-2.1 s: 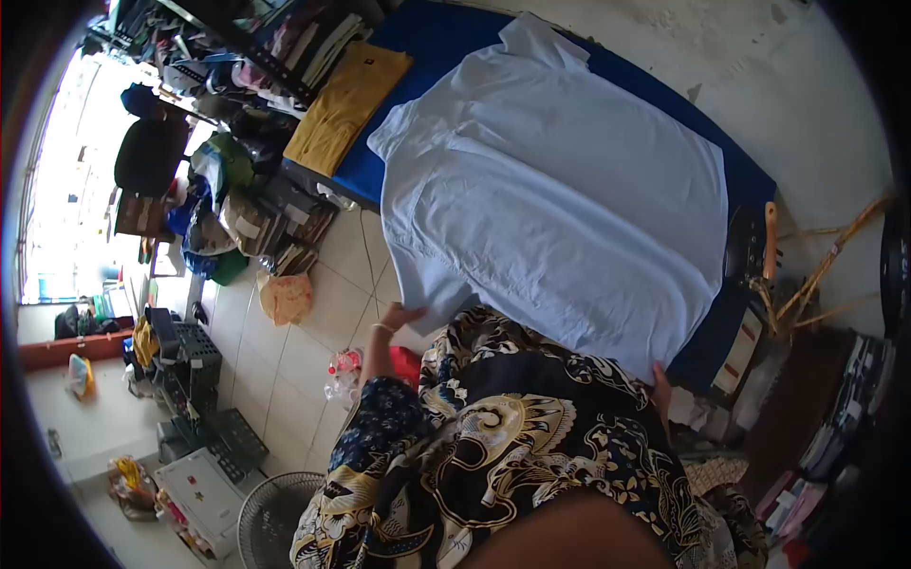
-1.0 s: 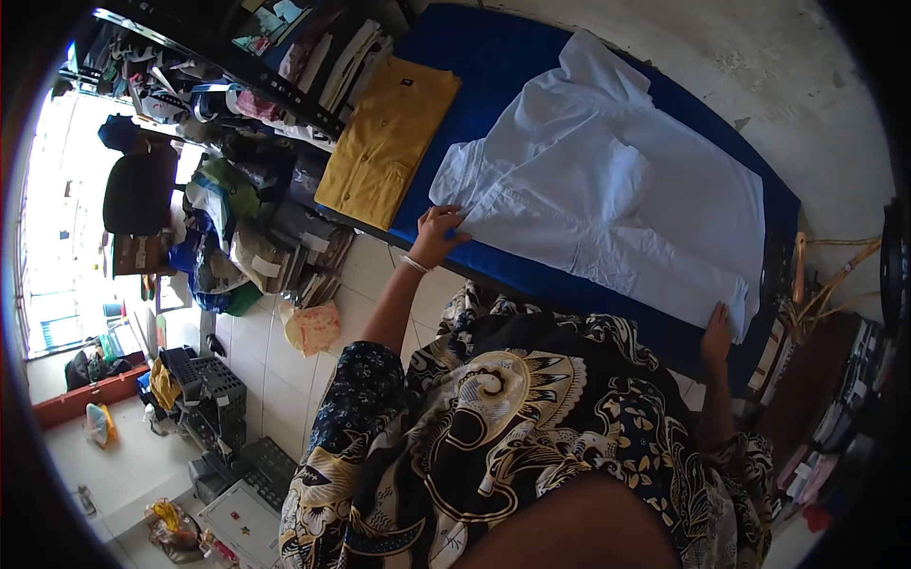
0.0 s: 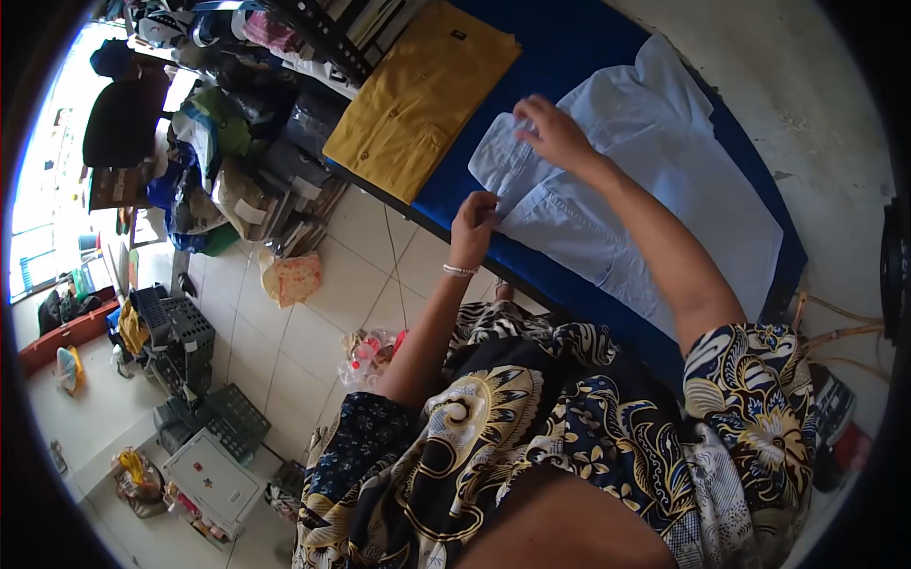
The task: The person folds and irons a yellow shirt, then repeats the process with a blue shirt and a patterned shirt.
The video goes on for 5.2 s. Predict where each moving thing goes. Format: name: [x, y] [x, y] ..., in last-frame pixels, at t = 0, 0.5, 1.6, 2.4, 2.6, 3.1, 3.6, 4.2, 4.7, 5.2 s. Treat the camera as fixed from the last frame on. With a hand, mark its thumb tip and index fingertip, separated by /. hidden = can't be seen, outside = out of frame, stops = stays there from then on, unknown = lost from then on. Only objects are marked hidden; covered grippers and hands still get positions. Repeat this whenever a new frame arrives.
light blue button-up shirt: [648, 185] [648, 202] [652, 223] [633, 218] [633, 218] [638, 207] [639, 203] [631, 213] [633, 208] [718, 244]
black iron with wooden handle: [790, 313] [790, 313] [790, 313] [786, 320] [774, 311] [644, 307] [711, 303] [778, 323] [713, 294] [723, 323]
right hand: [522, 124]/[527, 110] [570, 181]/[564, 160] [722, 374]/[731, 366] [786, 329]/[803, 326] [786, 306]/[788, 315] [654, 322]/[671, 305] [724, 301]/[720, 314] [785, 323]/[785, 331] [716, 294]/[720, 291] [727, 327]/[734, 307]

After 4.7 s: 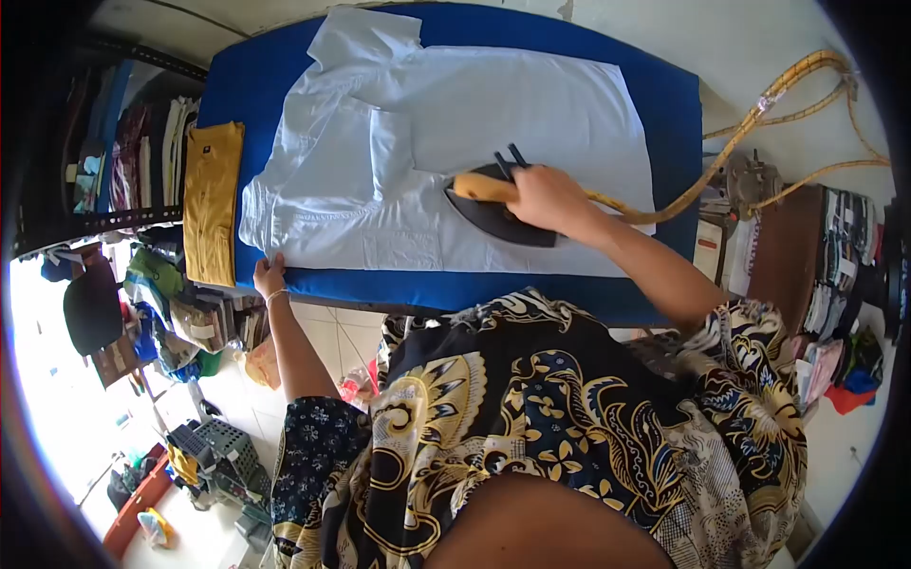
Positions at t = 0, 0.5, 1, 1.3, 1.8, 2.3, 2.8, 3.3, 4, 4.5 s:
light blue button-up shirt: [448, 156] [442, 154] [398, 159] [381, 154] [390, 164] [379, 173] [415, 157] [380, 164] [341, 173] [372, 177]
black iron with wooden handle: [498, 203] [541, 226] [667, 105] [649, 91] [649, 91] [649, 91] [662, 95] [619, 107] [279, 160] [409, 131]
left hand: [281, 255]/[274, 261] [438, 191]/[443, 180] [341, 214]/[327, 196] [346, 212]/[343, 203] [311, 164]/[330, 173] [288, 178]/[284, 161] [303, 167]/[303, 161] [285, 144]/[282, 142] [218, 171]/[214, 167] [233, 200]/[230, 195]
right hand: [514, 199]/[525, 189] [561, 225]/[566, 195] [660, 88]/[670, 86] [380, 122]/[387, 111] [421, 212]/[443, 209] [387, 230]/[376, 192] [679, 98]/[705, 92] [644, 107]/[651, 104] [287, 144]/[295, 131] [423, 116]/[426, 103]

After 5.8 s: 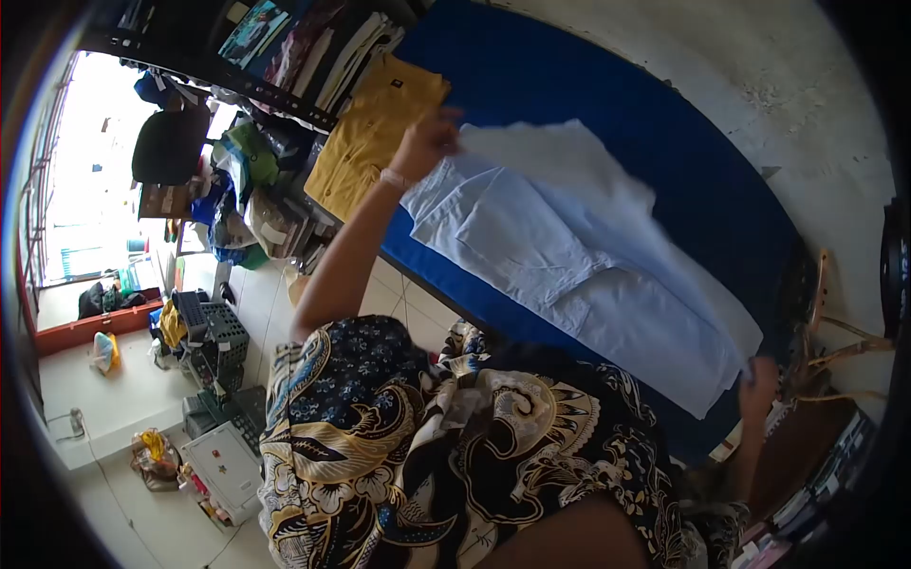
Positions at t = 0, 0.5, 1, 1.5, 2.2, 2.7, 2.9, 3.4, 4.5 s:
light blue button-up shirt: [591, 256] [588, 264] [596, 280] [575, 255] [575, 255] [575, 255] [580, 267] [578, 263] [573, 256]
black iron with wooden handle: [804, 292] [804, 292] [804, 292] [801, 286] [569, 301] [753, 345] [779, 319] [779, 340] [781, 310]
left hand: [459, 150]/[459, 138] [484, 138]/[471, 121] [631, 277]/[655, 261] unknown
right hand: [748, 375]/[752, 362] [586, 243]/[583, 244] [653, 298]/[663, 281] [808, 300]/[827, 300] [595, 297]/[606, 290] [769, 335]/[769, 340] [785, 310]/[791, 311] [535, 316]/[529, 303] [791, 313]/[806, 318]

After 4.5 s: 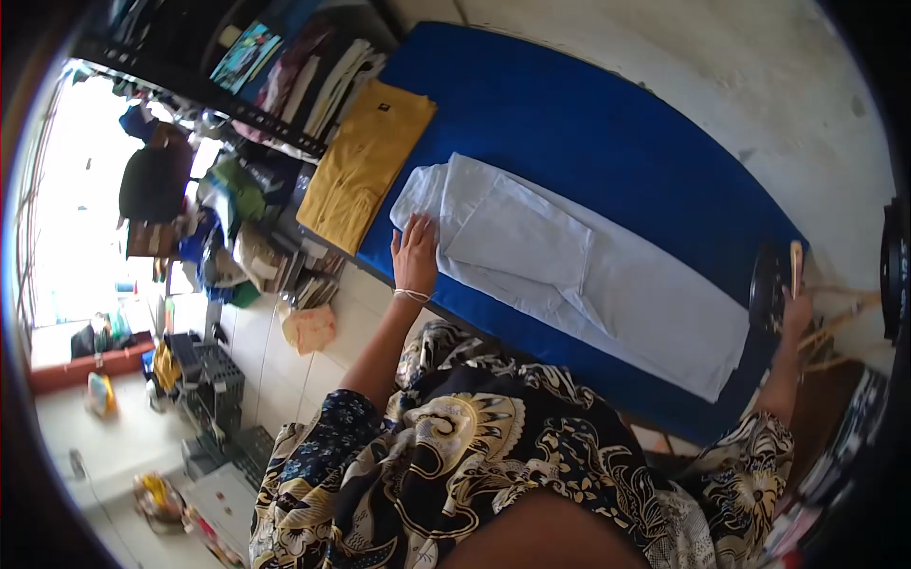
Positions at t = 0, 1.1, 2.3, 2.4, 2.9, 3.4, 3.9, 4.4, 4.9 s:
light blue button-up shirt: [569, 270] [569, 270] [599, 282] [566, 241] [511, 240] [563, 266] stops
black iron with wooden handle: [774, 284] [489, 176] [739, 203] [739, 203] [739, 203] [739, 203] [739, 203] [735, 199] [516, 243]
left hand: [435, 241]/[433, 216] [339, 181]/[338, 185] [600, 232]/[626, 225] [487, 177]/[551, 182] [449, 190]/[452, 188] [492, 219]/[494, 181] [518, 288]/[521, 239] [425, 341]/[400, 326] [382, 364]/[379, 359]
right hand: [784, 285]/[800, 287] [488, 161]/[507, 160] [675, 335]/[688, 323] [568, 315]/[584, 278] [611, 231]/[619, 228] [591, 259]/[618, 231] [655, 295]/[675, 285] [743, 197]/[754, 209] [516, 223]/[545, 218]

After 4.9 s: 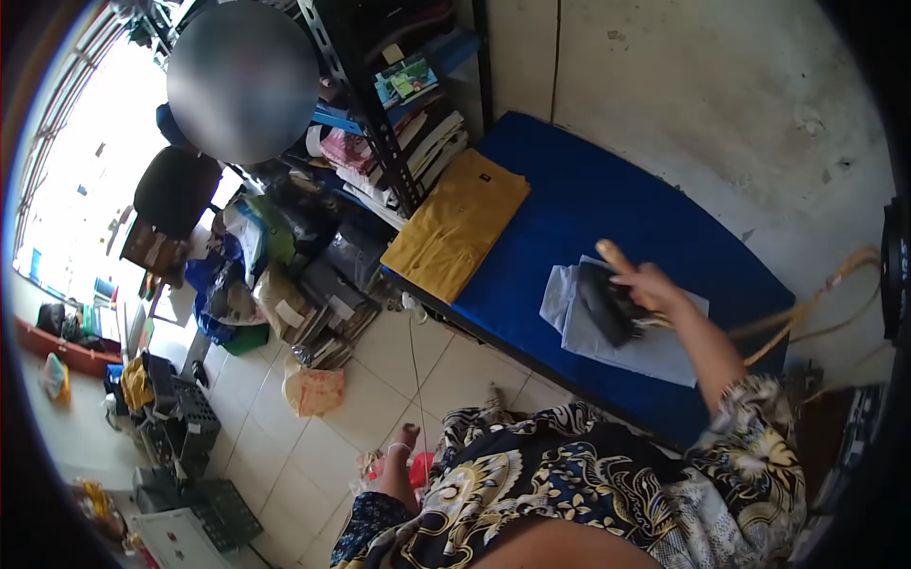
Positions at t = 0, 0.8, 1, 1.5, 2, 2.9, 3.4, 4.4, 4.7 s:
light blue button-up shirt: [633, 330] [633, 330] [633, 330] [633, 330] [705, 268] [647, 286] [644, 281] [644, 281] [638, 289]
black iron with wooden handle: [609, 299] [652, 363] [707, 376] [752, 348] stops
left hand: [419, 431]/[413, 426] [422, 402]/[419, 397] [439, 369]/[429, 364] [626, 308]/[615, 295] [657, 188]/[663, 217] [648, 201]/[631, 192] [625, 206]/[626, 202] [625, 219]/[607, 214] [620, 232]/[609, 219]
right hand: [618, 280]/[632, 278] [666, 368]/[671, 361] [725, 377]/[728, 374] [708, 349]/[719, 328] [748, 305]/[737, 277] [654, 206]/[673, 211] [683, 232]/[684, 225] [679, 215]/[680, 190] [631, 203]/[627, 188]

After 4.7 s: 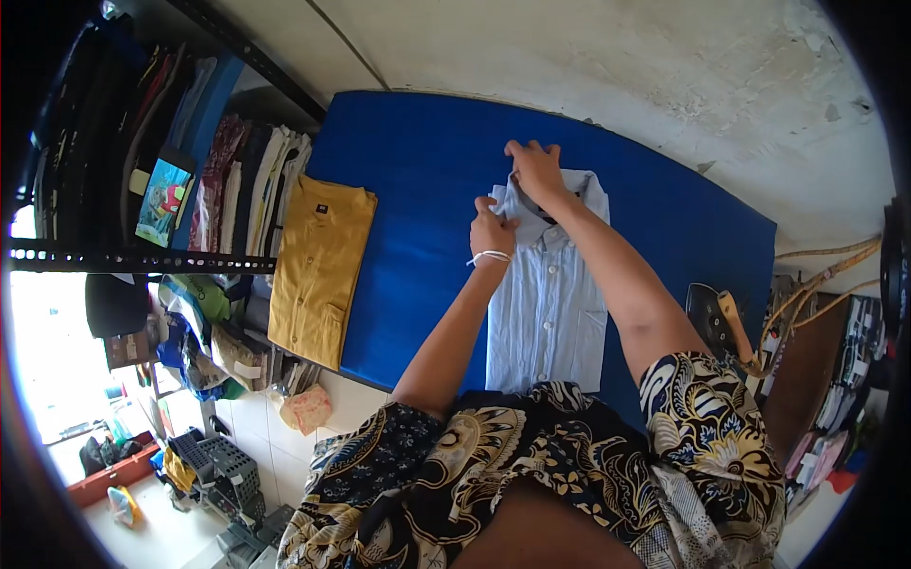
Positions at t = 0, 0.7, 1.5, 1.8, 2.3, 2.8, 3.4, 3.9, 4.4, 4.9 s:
light blue button-up shirt: [548, 292] [554, 289] [554, 286] [554, 284] [563, 280] [549, 288] [554, 313] [544, 333] [503, 338] [503, 338]
black iron with wooden handle: [717, 324] [717, 324] [717, 324] [717, 324] [717, 324] [713, 315] [623, 215] [622, 297] [525, 266] [493, 357]
left hand: [510, 219]/[490, 205] [592, 177]/[594, 176] [576, 168]/[563, 167] [567, 184]/[560, 168] [568, 226]/[565, 204] [494, 185]/[492, 181] [496, 373]/[482, 373] [491, 386]/[480, 384] [412, 394]/[407, 382] [365, 353]/[363, 346]
right hand: [520, 170]/[509, 152] [591, 229]/[597, 226] [577, 215]/[589, 194] [590, 210]/[600, 185] [601, 240]/[601, 179] [721, 308]/[725, 312] [630, 194]/[635, 209] [631, 289]/[645, 302] [528, 253]/[544, 256] [501, 358]/[515, 355]

